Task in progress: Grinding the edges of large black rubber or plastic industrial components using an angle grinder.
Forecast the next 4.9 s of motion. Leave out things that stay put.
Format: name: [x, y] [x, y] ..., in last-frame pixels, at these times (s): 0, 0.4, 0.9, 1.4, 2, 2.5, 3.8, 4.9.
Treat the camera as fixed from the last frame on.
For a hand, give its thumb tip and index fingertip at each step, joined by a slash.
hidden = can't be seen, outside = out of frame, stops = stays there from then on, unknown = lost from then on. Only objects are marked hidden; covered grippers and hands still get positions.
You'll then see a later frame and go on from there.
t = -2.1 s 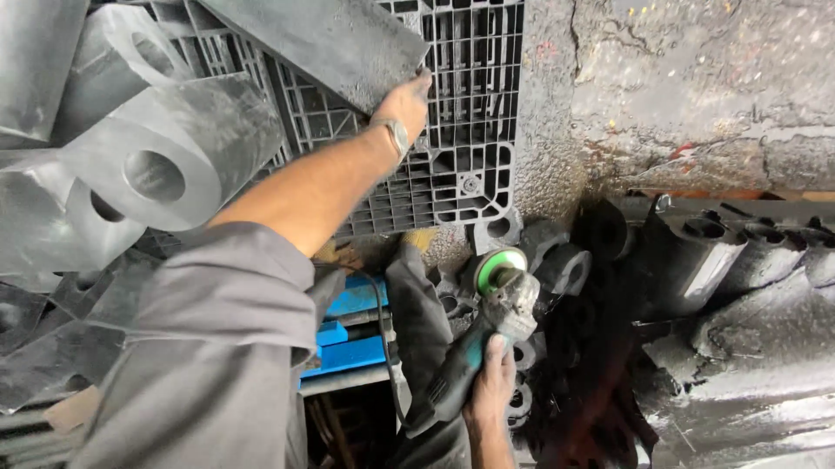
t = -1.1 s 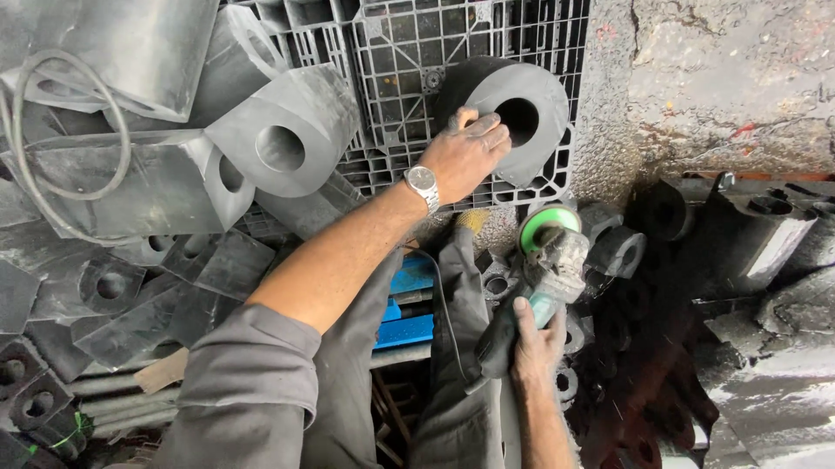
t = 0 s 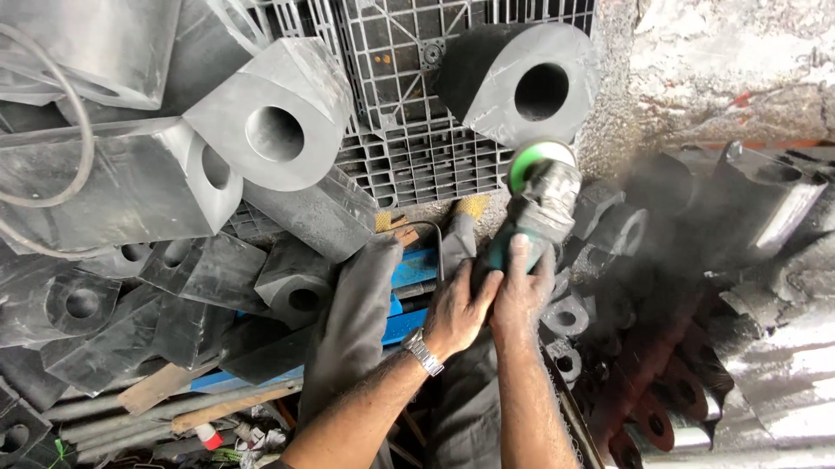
angle grinder with green disc: [532, 215] [527, 212] [533, 221] [513, 202] [512, 187] [510, 179] [488, 123] [556, 137]
left hand: [495, 274]/[479, 262] [490, 273]/[478, 264] [497, 279]/[483, 265] [481, 272]/[472, 261] [479, 258]/[473, 251] [475, 251]/[472, 244] [463, 214]/[459, 214] [516, 207]/[505, 208]
right hand: [520, 238]/[522, 233] [514, 237]/[518, 229] [520, 243]/[523, 235] [496, 231]/[506, 220] [496, 217]/[504, 209] [490, 211]/[503, 204] [469, 164]/[503, 156] [548, 159]/[556, 160]

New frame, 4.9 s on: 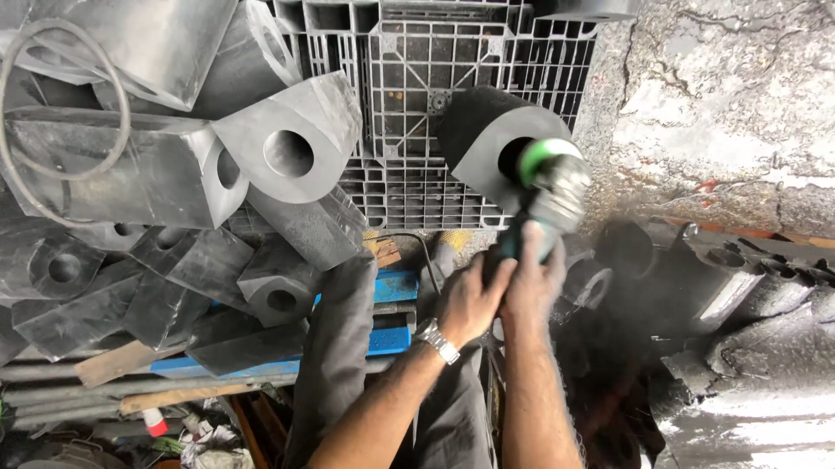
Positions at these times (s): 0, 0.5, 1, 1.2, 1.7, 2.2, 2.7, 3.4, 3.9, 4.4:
angle grinder with green disc: [543, 206] [553, 217] [557, 219] [553, 211] [566, 186] [526, 172] [508, 192] [508, 183] [491, 200] [538, 252]
left hand: [500, 259]/[492, 256] [513, 267]/[497, 268] [517, 270]/[499, 266] [514, 271]/[494, 267] [523, 245]/[505, 246] [497, 248]/[486, 249] [491, 265]/[482, 257] [487, 259]/[476, 253] [476, 270]/[466, 267] [510, 308]/[491, 292]
right hand: [532, 225]/[540, 224] [546, 235]/[545, 230] [547, 238]/[544, 232] [544, 233]/[540, 230] [560, 207]/[550, 204] [513, 200]/[524, 194] [501, 227]/[513, 220] [502, 219]/[528, 217] [486, 233]/[490, 225] [531, 273]/[528, 266]

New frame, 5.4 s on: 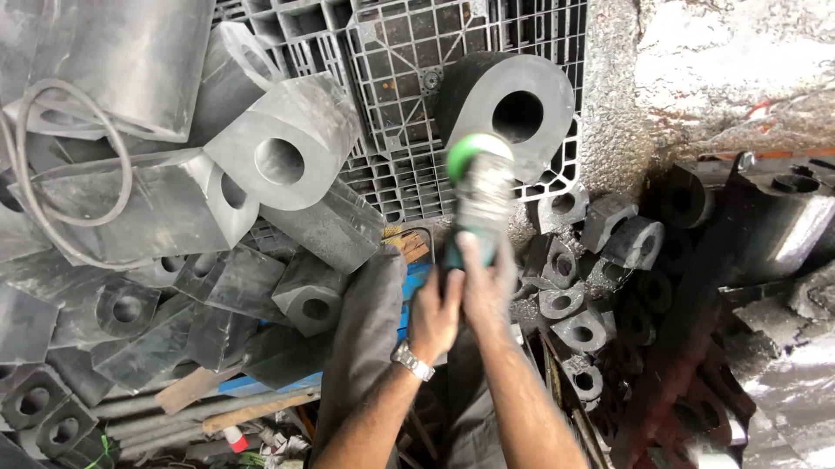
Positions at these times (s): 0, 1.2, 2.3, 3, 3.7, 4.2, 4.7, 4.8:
angle grinder with green disc: [479, 206] [549, 182] [525, 235] [515, 221] [471, 202] [514, 212] [530, 213] [537, 175]
left hand: [454, 274]/[453, 270] [510, 256]/[492, 242] [494, 298]/[479, 285] [472, 272]/[467, 274] [450, 268]/[453, 265] [490, 270]/[473, 265] [497, 265]/[479, 259] [497, 234]/[480, 236]
right hand: [458, 240]/[467, 232] [531, 220]/[526, 216] [504, 257]/[524, 249] [490, 240]/[499, 232] [458, 236]/[474, 223] [506, 237]/[508, 233] [517, 232]/[519, 226] [525, 195]/[527, 192]

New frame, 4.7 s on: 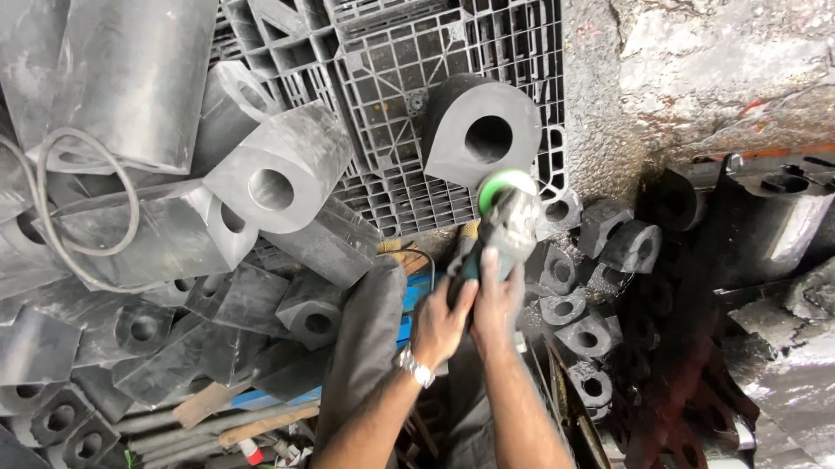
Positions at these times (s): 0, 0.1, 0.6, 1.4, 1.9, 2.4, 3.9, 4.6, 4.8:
angle grinder with green disc: [502, 231] [505, 195] [503, 158] [486, 150] [511, 199] [515, 165] [476, 271] [525, 165] [519, 156]
left hand: [471, 282]/[460, 275] [469, 253]/[459, 254] [454, 220]/[449, 227] [440, 214]/[437, 226] [471, 250]/[463, 258] [479, 222]/[470, 239] [449, 321]/[435, 315] [476, 224]/[472, 239] [471, 224]/[473, 236]
right hand: [487, 251]/[494, 243] [490, 216]/[499, 211] [481, 178]/[486, 176] [467, 171]/[474, 169] [494, 212]/[499, 210] [504, 181]/[505, 184] [468, 290]/[475, 281] [482, 182]/[508, 186] [481, 182]/[510, 186]

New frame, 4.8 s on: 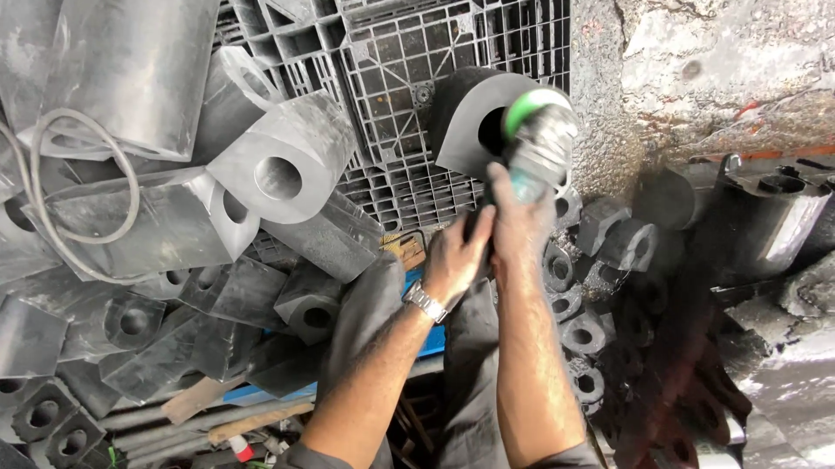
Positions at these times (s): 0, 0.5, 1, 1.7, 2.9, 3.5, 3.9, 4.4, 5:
angle grinder with green disc: [535, 150] [502, 161] [505, 154] [452, 185] [452, 217] [473, 224] [576, 309] [560, 300] [573, 296]
left hand: [484, 217]/[483, 230] [465, 227]/[471, 235] [470, 224]/[474, 240] [439, 247]/[440, 242] [440, 281]/[439, 272] [449, 287]/[443, 280] [503, 229]/[484, 189] [530, 85]/[511, 30] [488, 225]/[474, 179]
right hand: [497, 175]/[523, 180] [469, 183]/[498, 183] [470, 180]/[503, 182] [426, 206]/[460, 191] [430, 246]/[454, 228] [446, 258]/[463, 243] [566, 304]/[573, 298] [551, 304]/[555, 298] [566, 295]/[568, 289]

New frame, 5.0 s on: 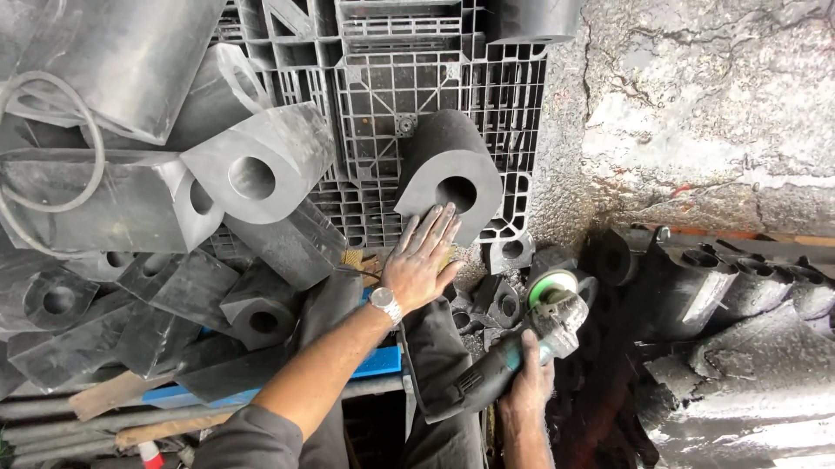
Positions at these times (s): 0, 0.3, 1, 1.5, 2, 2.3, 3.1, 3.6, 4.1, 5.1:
angle grinder with green disc: [535, 336] [541, 332] [535, 335] [559, 353] [582, 363] [571, 358] [553, 342] [539, 339] [444, 342] [448, 346]
black D-shaped rubber block with bore: [450, 179] [468, 165] [411, 228] [466, 178] [518, 147] [520, 153] [531, 134] [521, 118] stops
black D-shaped rubber block with bore: [260, 162] [260, 162] [260, 162] [260, 162] [260, 162] [260, 162] [260, 162] [260, 162] [260, 162] [404, 172]
left hand: [466, 259]/[459, 214] [504, 205]/[480, 181] [377, 258]/[391, 258] [448, 230]/[456, 229] [495, 202]/[515, 199] [494, 200]/[507, 210] [504, 182]/[517, 188] [479, 202]/[488, 213] [271, 260]/[254, 247] [370, 187]/[364, 194]
right hand: [529, 335]/[531, 330] [531, 335]/[531, 331] [531, 338]/[530, 334] [552, 356]/[550, 354] [581, 362]/[575, 357] [566, 357]/[561, 351] [547, 345]/[541, 337] [535, 343]/[530, 334] [436, 353]/[438, 348] [432, 355]/[449, 342]

